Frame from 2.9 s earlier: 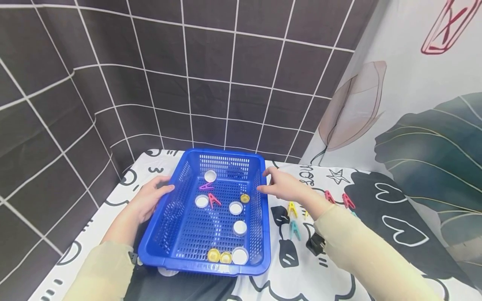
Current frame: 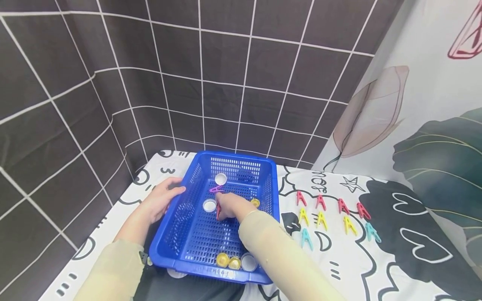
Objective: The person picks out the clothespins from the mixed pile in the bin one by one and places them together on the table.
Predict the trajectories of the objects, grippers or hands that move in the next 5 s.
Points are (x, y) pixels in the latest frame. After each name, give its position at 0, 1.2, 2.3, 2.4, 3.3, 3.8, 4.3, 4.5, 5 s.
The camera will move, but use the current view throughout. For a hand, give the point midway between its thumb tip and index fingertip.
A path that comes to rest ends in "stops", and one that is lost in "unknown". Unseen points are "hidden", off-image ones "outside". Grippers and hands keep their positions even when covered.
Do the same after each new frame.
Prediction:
red clothespin: (218, 210) hidden (240, 178) (247, 177) (307, 200) (320, 220) (325, 234) (325, 237) (325, 240)
right hand: (220, 215) (214, 218) (237, 182) (244, 181) (306, 203) (318, 224) (322, 240) (323, 242) (324, 236)

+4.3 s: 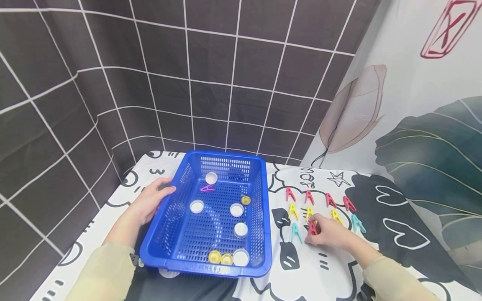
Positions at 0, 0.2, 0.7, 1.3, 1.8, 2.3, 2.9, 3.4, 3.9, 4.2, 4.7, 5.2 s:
right hand: (311, 234) (312, 236) (313, 230) (298, 200) (265, 175) (245, 171) (225, 172) (218, 179) (214, 185) (210, 188) (212, 191) (213, 191)

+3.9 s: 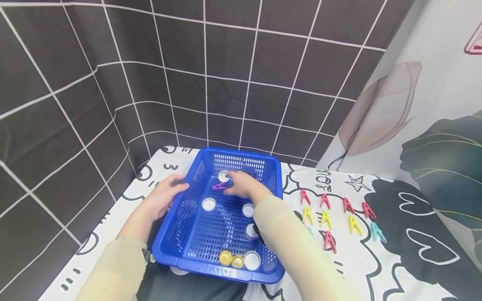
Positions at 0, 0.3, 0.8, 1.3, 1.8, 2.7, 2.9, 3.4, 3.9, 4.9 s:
purple clothespin: (220, 186) (220, 187) (220, 187) (220, 187) (218, 190) (219, 180) (223, 174) (243, 164) (288, 169) (338, 201)
right hand: (226, 184) (223, 187) (224, 190) (226, 190) (222, 195) (224, 183) (227, 178) (249, 167) (293, 174) (344, 209)

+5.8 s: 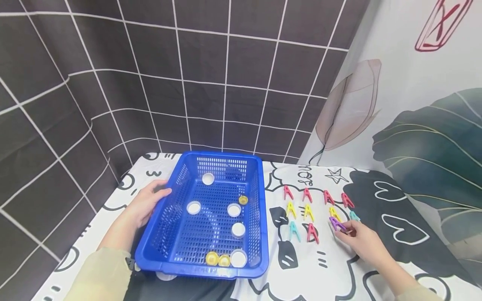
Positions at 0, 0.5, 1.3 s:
purple clothespin: (337, 225) (340, 232) (341, 236)
right hand: (342, 233) (345, 240) (345, 246)

